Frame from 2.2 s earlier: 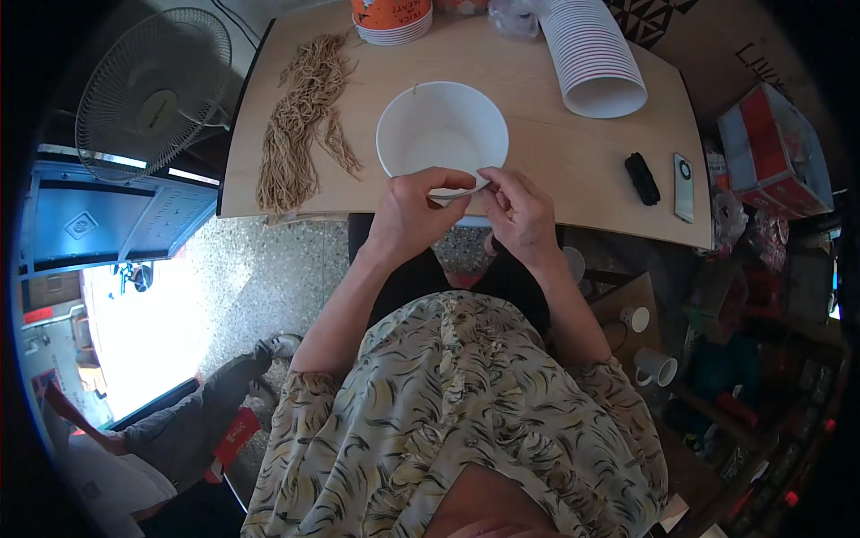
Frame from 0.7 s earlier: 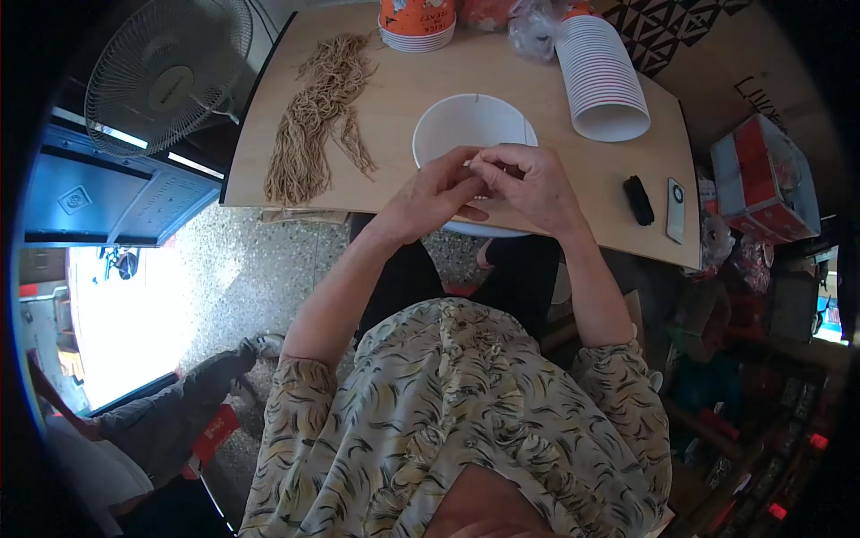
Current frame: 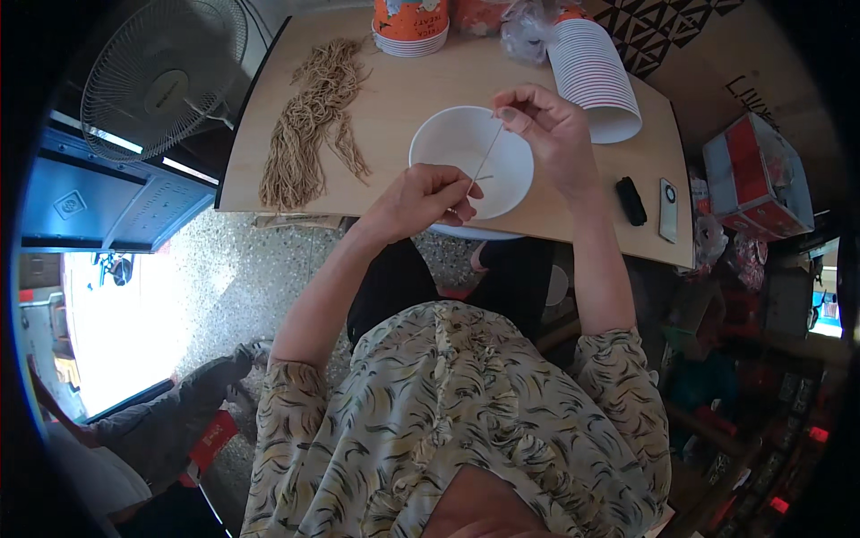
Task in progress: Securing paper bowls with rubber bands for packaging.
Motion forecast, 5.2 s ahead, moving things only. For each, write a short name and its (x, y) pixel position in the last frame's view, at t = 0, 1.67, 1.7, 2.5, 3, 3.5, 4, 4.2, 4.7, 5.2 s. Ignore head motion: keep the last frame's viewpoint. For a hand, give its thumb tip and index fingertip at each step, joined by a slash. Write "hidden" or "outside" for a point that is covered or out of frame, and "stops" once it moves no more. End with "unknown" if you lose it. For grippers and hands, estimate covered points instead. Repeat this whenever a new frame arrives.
single tan string: (486, 153) (484, 183) (485, 184) (472, 178) (464, 173) stops
left hand: (469, 183)/(478, 198) (465, 195)/(468, 198) (465, 196)/(468, 198) (455, 194)/(460, 185) (456, 187)/(453, 168) (455, 189)/(451, 177) (449, 186)/(450, 176) (450, 183)/(449, 176) (448, 177)/(453, 174) (448, 182)/(454, 181)
right hand: (505, 113)/(496, 103) (500, 187)/(498, 186) (497, 187)/(495, 186) (477, 169)/(473, 171) (469, 174)/(468, 179) (468, 178)/(468, 182) (465, 179)/(465, 183) (472, 168)/(466, 168) (488, 178)/(482, 166) (475, 186)/(468, 171)

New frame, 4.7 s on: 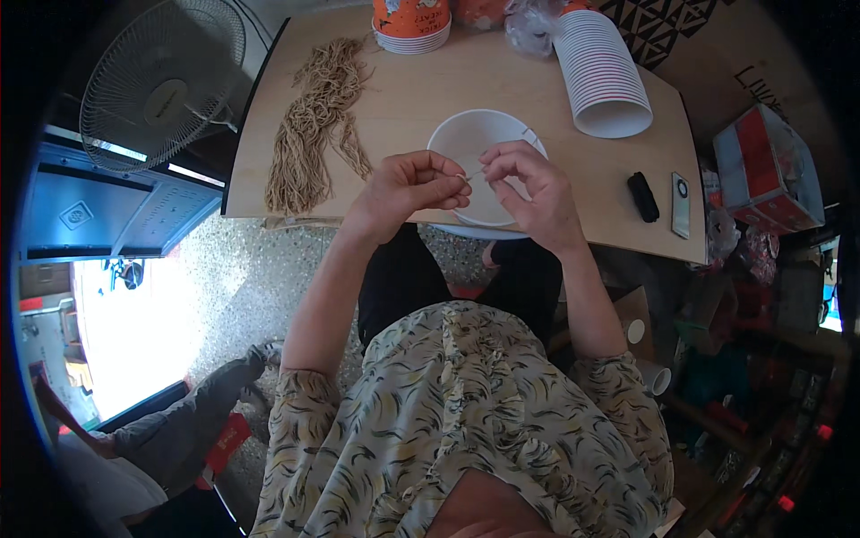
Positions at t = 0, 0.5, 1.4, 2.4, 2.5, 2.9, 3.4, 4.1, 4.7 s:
single tan string: (472, 176) (469, 180) (468, 185) (475, 183) (476, 183) (477, 179) (473, 182) (485, 191) (475, 188)
left hand: (456, 179)/(460, 176) (455, 184)/(462, 183) (458, 181)/(461, 180) (466, 194)/(466, 185) (465, 193)/(465, 185) (461, 187)/(465, 184) (465, 185)/(467, 182) (465, 190)/(465, 182) (468, 193)/(466, 184)
right hand: (497, 179)/(491, 168) (484, 188)/(476, 173) (476, 192)/(478, 183) (479, 186)/(478, 188) (480, 183)/(478, 188) (504, 166)/(493, 168) (480, 188)/(478, 181) (496, 177)/(492, 175) (478, 193)/(477, 190)

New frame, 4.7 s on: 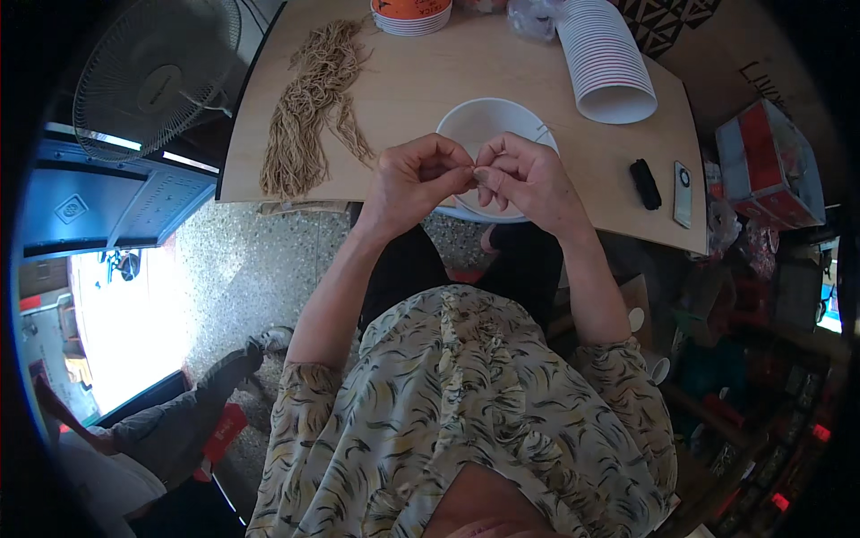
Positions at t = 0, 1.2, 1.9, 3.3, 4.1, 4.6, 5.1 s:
orange paper bowl with white inside: (496, 153) (496, 154) (496, 155) (501, 143) (497, 118) outside outside
single tan string: (476, 168) (479, 171) (482, 167) (529, 167) hidden hidden hidden
left hand: (468, 173)/(467, 165) (467, 172)/(469, 164) (467, 175)/(471, 164) (471, 187)/(474, 180) (466, 53)/(462, 49) outside outside
right hand: (479, 174)/(478, 170) (487, 170)/(480, 165) (488, 162)/(482, 167) (582, 152)/(580, 148) (607, 163)/(603, 155) (582, 189)/(578, 185) (586, 193)/(582, 188)

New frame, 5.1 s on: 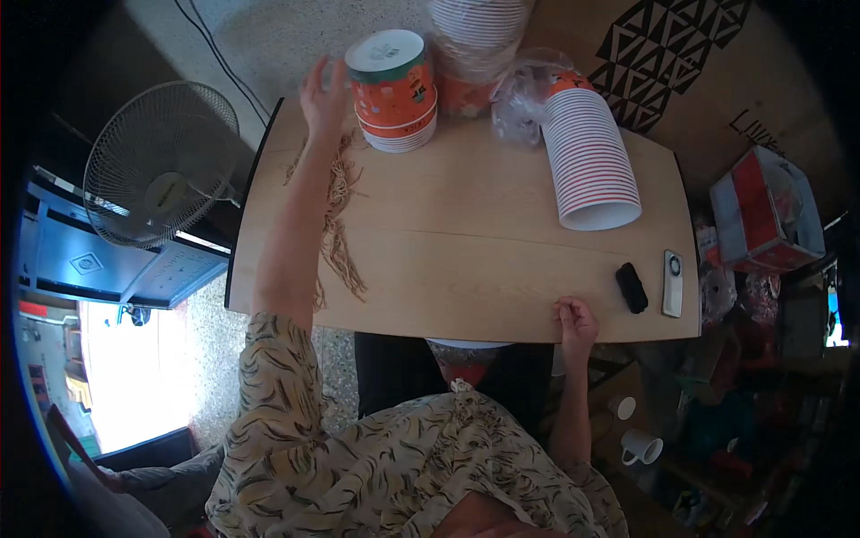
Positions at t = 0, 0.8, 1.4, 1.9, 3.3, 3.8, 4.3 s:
orange paper bowl with white inside: (391, 81) (384, 91) (379, 114) stops
orange paper bowl with white inside: (599, 213) (599, 213) (593, 211) (612, 261) (447, 243) stops
single tan string: hidden hidden hidden hidden (350, 310) (443, 354) (479, 357)
left hand: (339, 68)/(329, 66) (406, 90)/(402, 71) (595, 190)/(601, 178) (565, 205)/(568, 193) (356, 324)/(352, 319) (440, 359)/(438, 351) (466, 367)/(477, 353)
right hand: (564, 305)/(560, 300) (552, 294)/(548, 292) (599, 187)/(589, 181) (611, 283)/(612, 270) (420, 365)/(412, 360) (451, 344)/(441, 341) (476, 371)/(476, 370)

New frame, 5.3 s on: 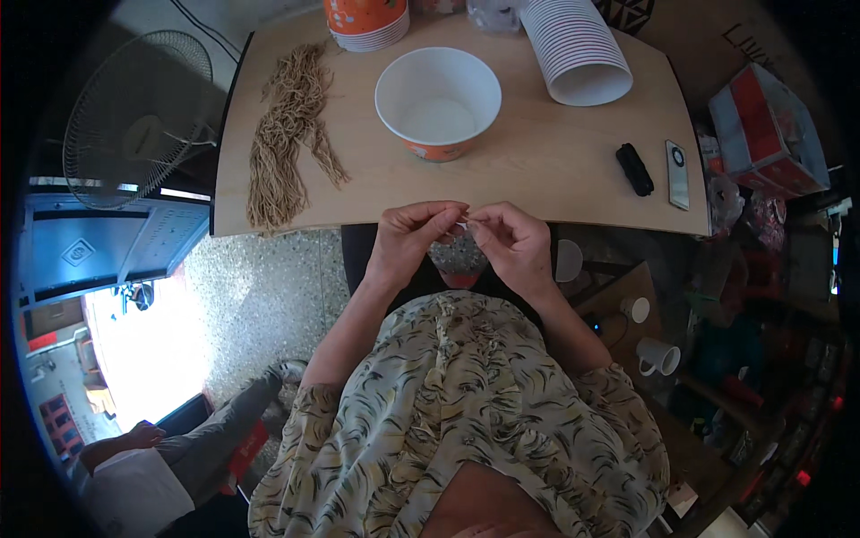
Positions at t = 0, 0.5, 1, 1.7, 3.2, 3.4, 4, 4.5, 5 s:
orange paper bowl with white inside: (438, 104) (438, 104) (439, 91) (447, 163) (438, 163) stops
single tan string: (464, 222) (488, 215) (529, 234) (496, 247) (493, 257) (495, 258) (490, 251) (487, 245) (481, 235)
left hand: (453, 214)/(462, 209) (474, 210)/(475, 210) (480, 136)/(480, 113) (415, 206)/(421, 189) (392, 188)/(399, 177) (396, 182)/(403, 165) (398, 172)/(410, 162) (401, 161)/(412, 162) (403, 181)/(402, 166)
right hand: (475, 226)/(476, 217) (499, 222)/(498, 218) (558, 191)/(559, 187) (487, 153)/(490, 146) (471, 165)/(477, 158) (469, 165)/(474, 158) (470, 165)/(473, 160) (468, 167)/(471, 160) (480, 157)/(483, 151)

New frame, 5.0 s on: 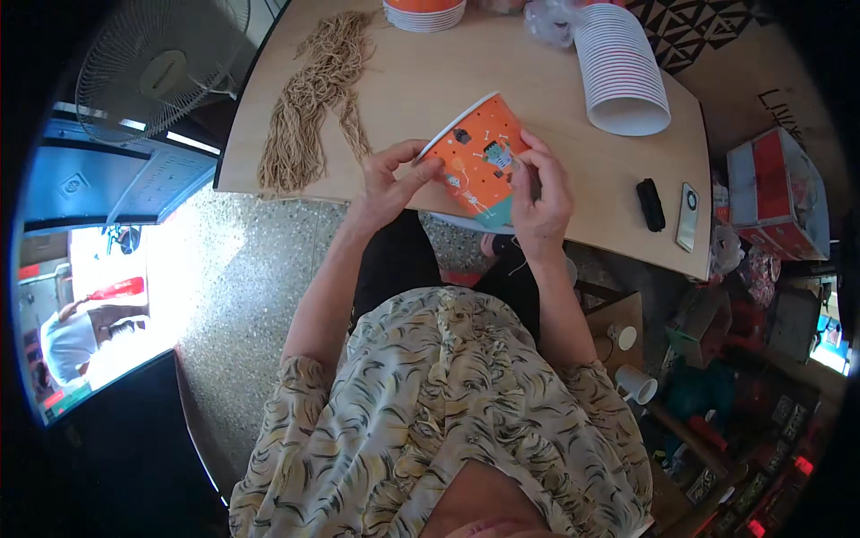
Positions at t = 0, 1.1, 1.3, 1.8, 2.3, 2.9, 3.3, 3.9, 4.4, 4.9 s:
orange paper bowl with white inside: (478, 159) (449, 115) (450, 116) (457, 125) (456, 123) (458, 123) (448, 124) (434, 121) (443, 122) (446, 125)
single tan string: (505, 241) (484, 165) (484, 170) (485, 180) (496, 168) (509, 244) (517, 153) (555, 153) (560, 148) (547, 163)
left hand: (436, 171)/(438, 156) (452, 165)/(456, 155) (454, 169)/(458, 161) (477, 186)/(481, 173) (480, 180)/(484, 168) (480, 180)/(481, 168) (474, 182)/(467, 171) (547, 123)/(555, 154) (553, 146)/(542, 166) (532, 147)/(537, 165)
right hand: (519, 164)/(524, 159) (484, 178)/(489, 180) (484, 178)/(489, 180) (485, 182)/(488, 179) (498, 176)/(506, 165) (494, 169)/(498, 165) (541, 132)/(539, 132) (574, 138)/(565, 137) (588, 149)/(572, 149) (572, 170)/(568, 166)

